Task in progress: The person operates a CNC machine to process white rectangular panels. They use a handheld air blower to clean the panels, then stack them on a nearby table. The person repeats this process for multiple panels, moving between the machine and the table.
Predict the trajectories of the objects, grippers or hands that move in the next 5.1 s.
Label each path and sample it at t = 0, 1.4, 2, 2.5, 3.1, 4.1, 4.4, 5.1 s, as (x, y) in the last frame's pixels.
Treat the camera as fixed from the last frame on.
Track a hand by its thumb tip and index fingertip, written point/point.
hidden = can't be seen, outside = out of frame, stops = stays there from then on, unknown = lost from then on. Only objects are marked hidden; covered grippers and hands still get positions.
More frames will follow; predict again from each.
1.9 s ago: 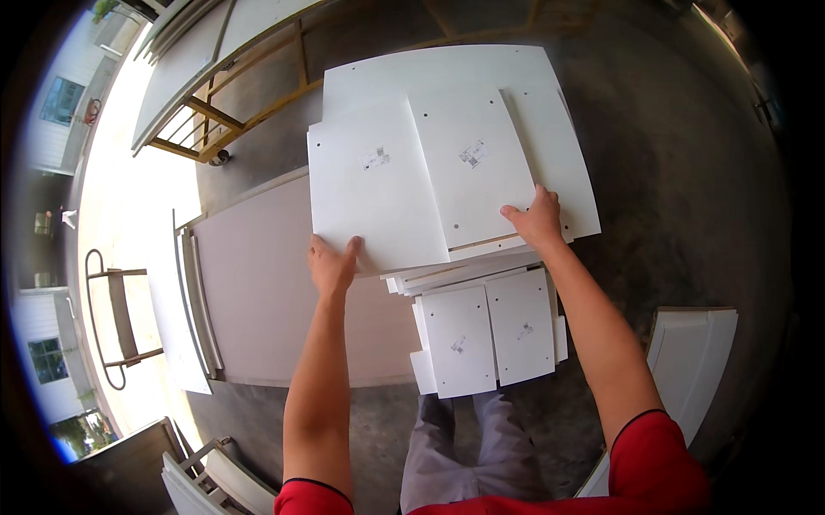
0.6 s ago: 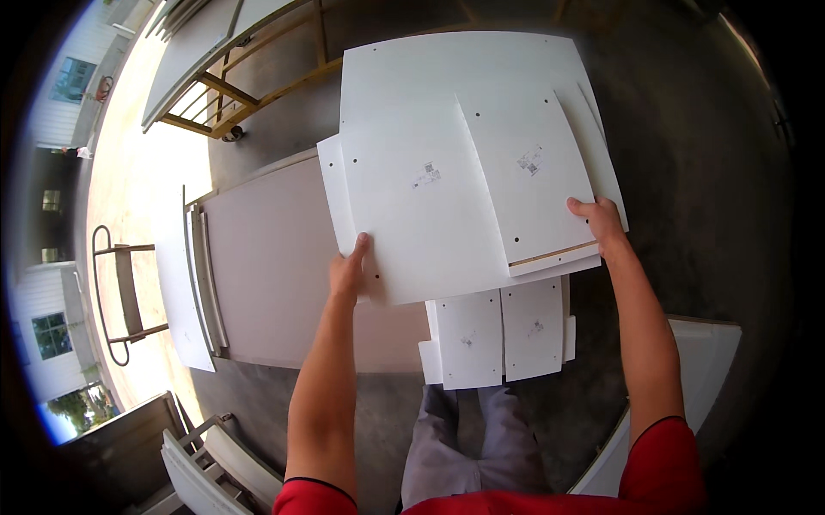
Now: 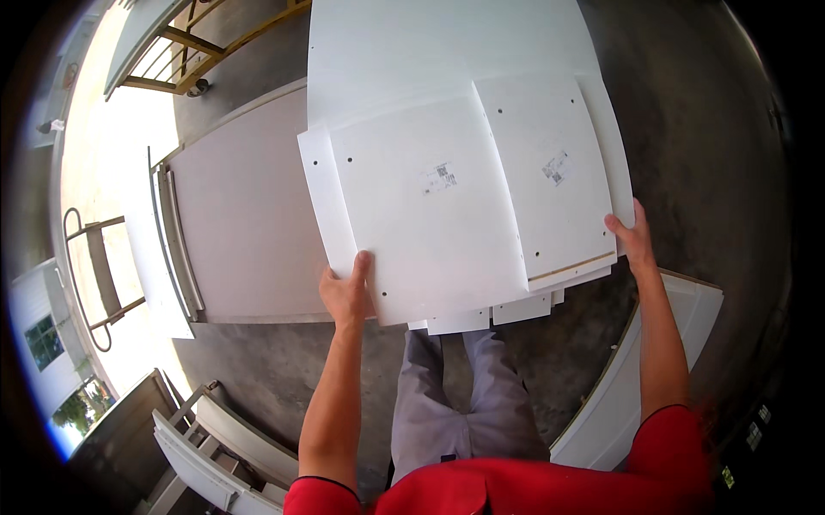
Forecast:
large white drilled panel: (432, 206) (422, 278) (433, 266) (434, 261) (459, 270) hidden hidden hidden
small white grooved panel: (549, 178) (521, 264) (557, 253) (558, 247) (568, 267) hidden hidden hidden
left hand: (366, 255)/(351, 264) (389, 317)/(381, 323) (384, 311)/(369, 297) (384, 305)/(369, 294) (403, 342)/(394, 316) (424, 508)/(430, 502) outside/(426, 514) outside
right hand: (607, 217)/(621, 198) (528, 298)/(543, 287) (580, 284)/(589, 270) (573, 278)/(587, 264) (447, 447)/(455, 440) outside/(369, 514) outside/(341, 514) outside

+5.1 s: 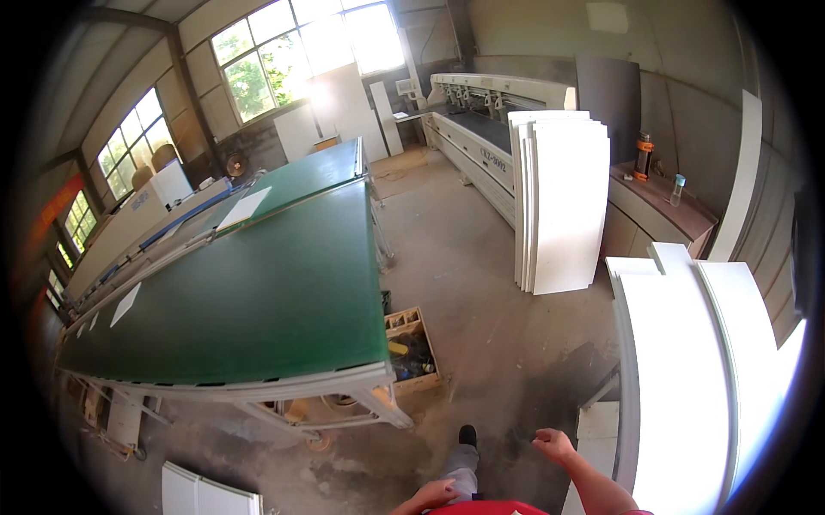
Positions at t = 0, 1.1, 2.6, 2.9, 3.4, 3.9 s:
blue and black air blow gun: hidden hidden (467, 115) (464, 119) (434, 101) (419, 106)
left hand: (460, 492)/(457, 479) (415, 282)/(412, 291) (398, 125)/(396, 127) (396, 122)/(394, 124) (407, 93)/(406, 91) (409, 91)/(408, 89)
right hand: (534, 443)/(539, 434) (481, 189)/(484, 191) (461, 123)/(465, 125) (460, 123)/(464, 124) (433, 104)/(436, 104) (418, 109)/(419, 111)

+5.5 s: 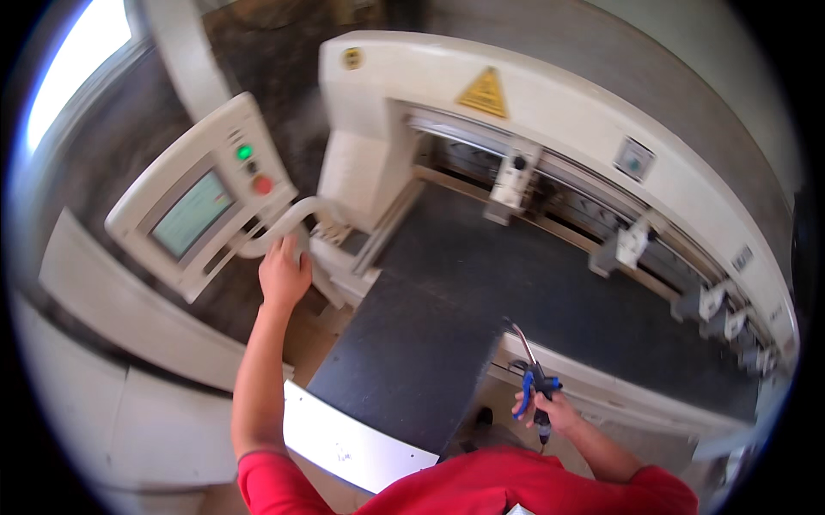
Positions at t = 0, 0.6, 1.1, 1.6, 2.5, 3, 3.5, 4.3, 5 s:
blue and black air blow gun: (538, 386) (638, 414) (657, 416) (644, 413) (665, 436) (690, 448) (687, 405) (604, 460) (604, 460)
long narrow white panel: (348, 447) (348, 447) (348, 447) (348, 447) (464, 421) (651, 372) (679, 372) stops
left hand: (303, 255)/(297, 234) (644, 270)/(639, 248) (656, 236)/(641, 241) (559, 345)/(543, 324) (456, 471)/(454, 478) (632, 390)/(613, 398) (655, 404)/(660, 376) (640, 423)/(652, 398) (641, 422)/(653, 393)
right hand: (536, 395)/(520, 397) (627, 413)/(617, 422) (648, 415)/(638, 423) (645, 407)/(635, 419) (658, 439)/(650, 450) (677, 453)/(670, 461) (685, 405)/(688, 406) (737, 332)/(742, 331) (741, 337)/(741, 332)

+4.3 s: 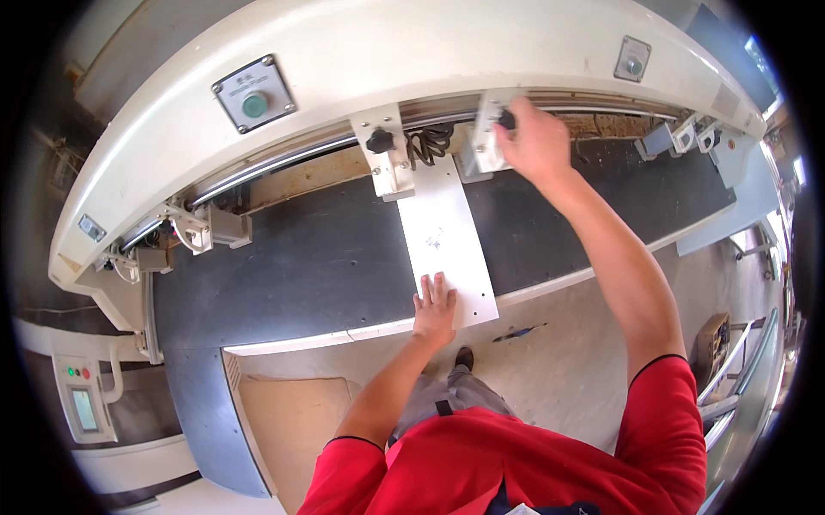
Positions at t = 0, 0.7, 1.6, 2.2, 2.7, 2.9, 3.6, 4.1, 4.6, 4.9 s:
blue and black air blow gun: (517, 333) (517, 333) (517, 333) (517, 333) (552, 319) (527, 328) (514, 504) outside outside outside
long narrow white panel: (443, 245) (446, 244) (453, 250) (435, 281) stops
wide white drilled panel: hidden hidden hidden hidden hidden hidden outside outside outside (478, 513)
sliding clamp with black knob: (490, 135) (454, 143) stops
left hand: (449, 331)/(450, 290) (453, 328)/(449, 282) (449, 331)/(443, 282) (578, 277)/(604, 254) (606, 270)/(615, 257) (611, 274)/(619, 257) (613, 358)/(610, 363) outside outside outside
right hand: (501, 128)/(514, 117) (508, 133)/(514, 120) (639, 215)/(656, 194) (530, 372)/(530, 374) (530, 322)/(529, 330) (521, 326)/(519, 331) (485, 491)/(504, 481) outside outside outside

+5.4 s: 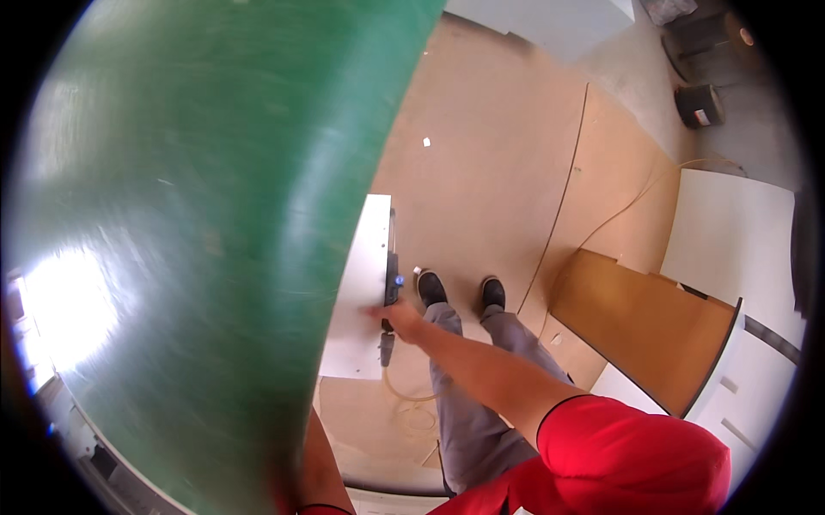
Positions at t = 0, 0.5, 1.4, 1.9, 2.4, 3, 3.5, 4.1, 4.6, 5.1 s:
blue and black air blow gun: (392, 286) (445, 268) (624, 282) (654, 294) (415, 488) outside outside outside outside outside
wide white drilled panel: (360, 290) (363, 260) (540, 257) (562, 249) (335, 367) outside outside outside outside outside
small white drilled panel: hidden hidden (338, 277) (379, 390) outside outside outside stops
left hand: (305, 308)/(276, 298) (294, 330)/(275, 327) (370, 306)/(303, 278) (392, 405)/(371, 376) outside/(434, 514) outside outside outside outside outside
right hand: (368, 309)/(368, 302) (418, 297)/(420, 280) (586, 301)/(587, 282) (615, 312)/(617, 281) (398, 441)/(396, 428) outside outside outside outside outside

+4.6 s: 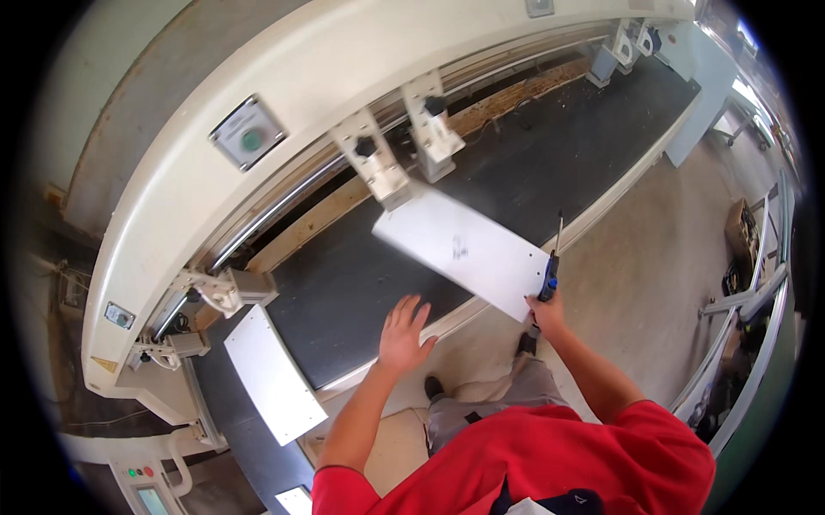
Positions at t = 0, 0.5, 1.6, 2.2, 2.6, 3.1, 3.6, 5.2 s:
blue and black air blow gun: (549, 279) (561, 281) (624, 103) (605, 212) (511, 343) (384, 401) (391, 400) (249, 390)
long narrow white panel: (464, 250) (469, 256) (457, 230) (462, 239) (458, 234) stops
wide white drilled panel: (273, 373) (273, 373) (273, 373) (273, 373) (273, 373) (273, 373) (273, 373) (247, 369)
sliding clamp with black knob: (223, 290) (223, 290) (223, 290) (223, 290) (223, 290) (223, 290) (194, 290) (171, 336)
left hand: (434, 337)/(428, 307) (478, 301)/(439, 288) (491, 311)/(481, 262) (499, 304)/(488, 256) (369, 400)/(357, 385) (211, 305)/(196, 305) (180, 295)/(192, 296) (269, 417)/(264, 393)
right hand: (529, 296)/(534, 291) (553, 297)/(554, 297) (624, 103)/(618, 117) (613, 197)/(597, 217) (507, 338)/(519, 345) (379, 402)/(394, 405) (386, 401)/(398, 406) (243, 397)/(262, 398)

